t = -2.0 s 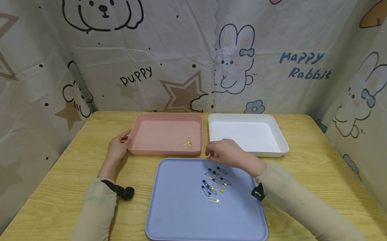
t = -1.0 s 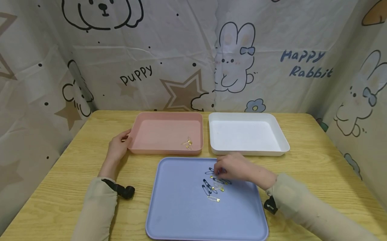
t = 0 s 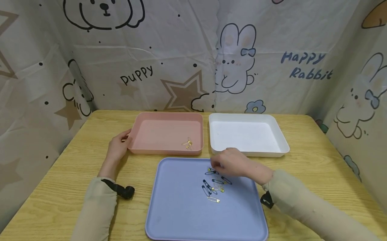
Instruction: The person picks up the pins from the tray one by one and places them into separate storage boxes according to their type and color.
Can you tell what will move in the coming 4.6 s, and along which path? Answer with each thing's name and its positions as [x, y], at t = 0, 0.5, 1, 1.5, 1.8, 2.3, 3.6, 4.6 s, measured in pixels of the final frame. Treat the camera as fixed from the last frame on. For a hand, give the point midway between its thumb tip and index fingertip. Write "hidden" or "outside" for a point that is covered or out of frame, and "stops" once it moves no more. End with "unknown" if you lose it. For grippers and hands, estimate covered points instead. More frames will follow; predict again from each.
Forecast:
gold safety pin: [212, 168] [200, 154] [195, 145] [191, 140] [189, 139] [184, 139] stops
right hand: [214, 166] [203, 153] [196, 143] [193, 138] [191, 136] [188, 135] [201, 146] [218, 172]

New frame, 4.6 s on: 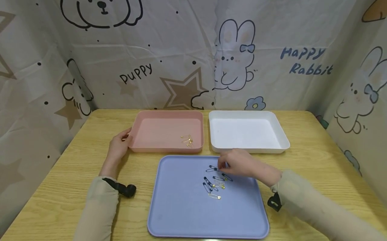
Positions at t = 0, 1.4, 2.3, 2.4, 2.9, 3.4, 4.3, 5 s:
gold safety pin: [224, 179] [220, 169] [203, 149] [200, 147] [194, 141] [189, 139] stops
right hand: [218, 169] [219, 166] [203, 149] [200, 147] [195, 141] [190, 136] [188, 137] [193, 144]

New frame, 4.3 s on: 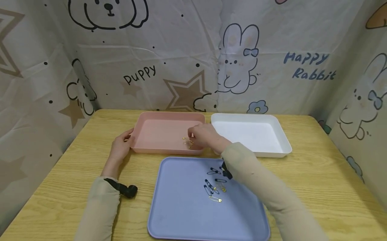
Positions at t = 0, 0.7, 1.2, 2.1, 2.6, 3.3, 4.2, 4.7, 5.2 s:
gold safety pin: [221, 187] [221, 187] [221, 187] [221, 187] [221, 187] [222, 183] [211, 159] [204, 148] [198, 143]
right hand: [190, 138] [195, 146] [207, 156] [220, 178] [220, 186] [222, 180] [212, 160] [206, 150] [199, 143]

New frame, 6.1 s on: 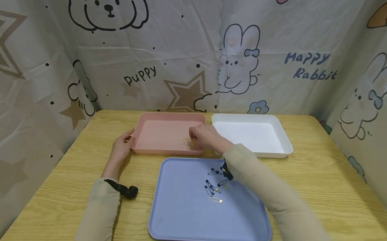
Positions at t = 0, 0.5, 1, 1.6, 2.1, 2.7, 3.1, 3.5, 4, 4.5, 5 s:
gold safety pin: [219, 188] [219, 188] [219, 188] [219, 188] [219, 188] [219, 188] [219, 188] [219, 188] [220, 187] [221, 180] [215, 169]
right hand: [193, 139] [189, 135] [190, 137] [197, 141] [204, 146] [214, 158] [220, 170] [223, 182] [222, 182] [223, 175] [219, 168]

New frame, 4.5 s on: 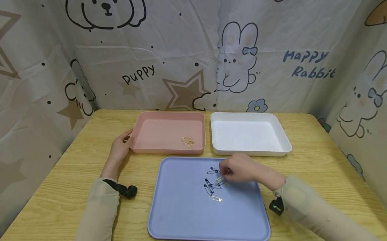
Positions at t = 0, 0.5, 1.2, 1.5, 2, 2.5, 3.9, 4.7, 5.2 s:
gold safety pin: [220, 179] [214, 167] [202, 154] [197, 147] [194, 143] [193, 138] [189, 134] stops
right hand: [222, 174] [217, 167] [206, 151] [201, 146] [196, 141] [195, 137] [198, 135] [203, 148] [212, 162]

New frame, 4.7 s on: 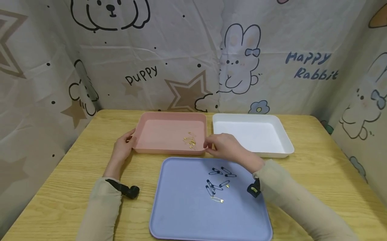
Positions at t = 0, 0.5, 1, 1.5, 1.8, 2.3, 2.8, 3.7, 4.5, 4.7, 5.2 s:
gold safety pin: [226, 185] [226, 185] [226, 185] [226, 185] [226, 185] [226, 185] [226, 184] [219, 170] [205, 150] [202, 147] [197, 143]
right hand: [205, 148] [214, 163] [222, 179] [223, 180] [224, 178] [224, 174] [225, 182] [219, 169] [205, 149] [203, 147] [199, 143]

